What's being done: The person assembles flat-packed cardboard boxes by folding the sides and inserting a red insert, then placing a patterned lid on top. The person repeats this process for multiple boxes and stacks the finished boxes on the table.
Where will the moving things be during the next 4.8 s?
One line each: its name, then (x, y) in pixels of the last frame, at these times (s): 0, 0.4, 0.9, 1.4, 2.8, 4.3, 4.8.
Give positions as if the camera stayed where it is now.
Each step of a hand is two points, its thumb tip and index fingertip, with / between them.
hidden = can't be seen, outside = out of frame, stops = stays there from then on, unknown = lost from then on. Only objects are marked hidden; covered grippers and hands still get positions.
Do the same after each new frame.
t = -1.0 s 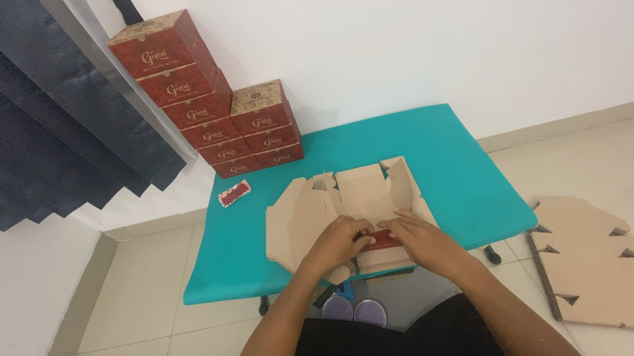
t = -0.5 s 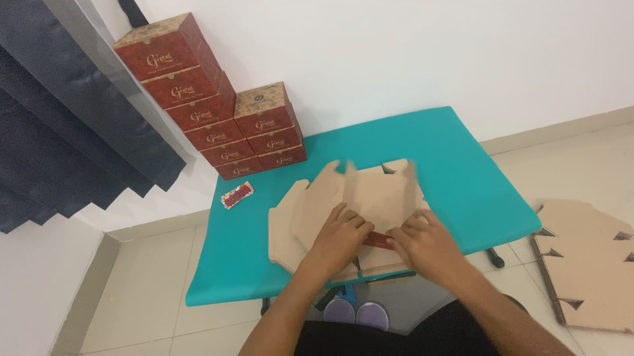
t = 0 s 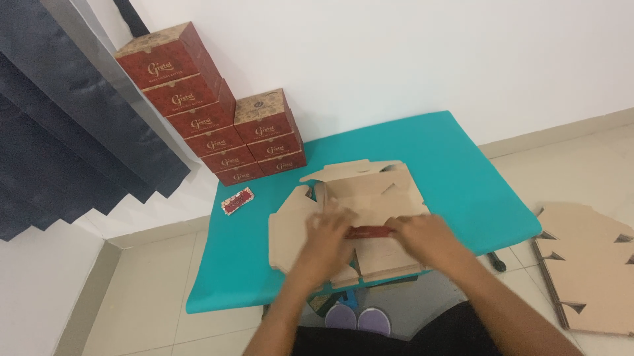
red cardboard box with patterned lid: (367, 206) (358, 214) (342, 214) (330, 223) (352, 210) (352, 203) (355, 210)
left hand: (349, 245)/(356, 216) (340, 250)/(346, 248) (334, 251)/(327, 249) (309, 245)/(310, 237) (345, 234)/(351, 223) (318, 168)/(303, 169) (304, 186)/(305, 186)
right hand: (394, 231)/(390, 229) (398, 268)/(370, 241) (351, 236)/(348, 235) (346, 231)/(329, 223) (375, 222)/(370, 221) (400, 179)/(413, 152) (396, 169)/(397, 162)

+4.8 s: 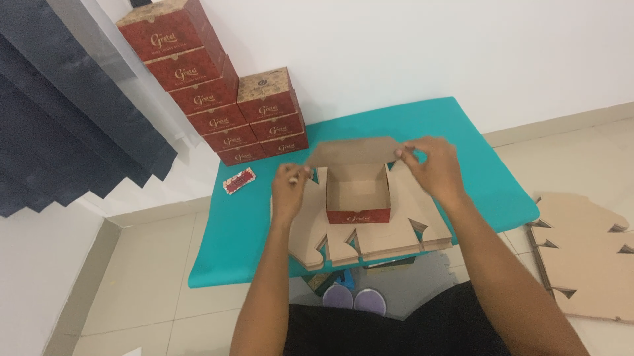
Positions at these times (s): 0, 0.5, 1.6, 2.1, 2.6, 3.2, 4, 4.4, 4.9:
small red and white insert card: (239, 181) (239, 181) (238, 176) (227, 186) (357, 206) (376, 204) hidden hidden hidden
left hand: (308, 167)/(308, 167) (333, 200)/(328, 188) (232, 189)/(232, 184) (229, 191)/(230, 191) (350, 212)/(347, 205) (331, 198)/(314, 174) (335, 208)/(331, 193) stops
right hand: (401, 151)/(402, 144) (394, 191)/(393, 173) (413, 185)/(415, 172) (411, 184)/(413, 174) (412, 189)/(414, 177) (402, 193)/(403, 176) (397, 198)/(387, 187) stops

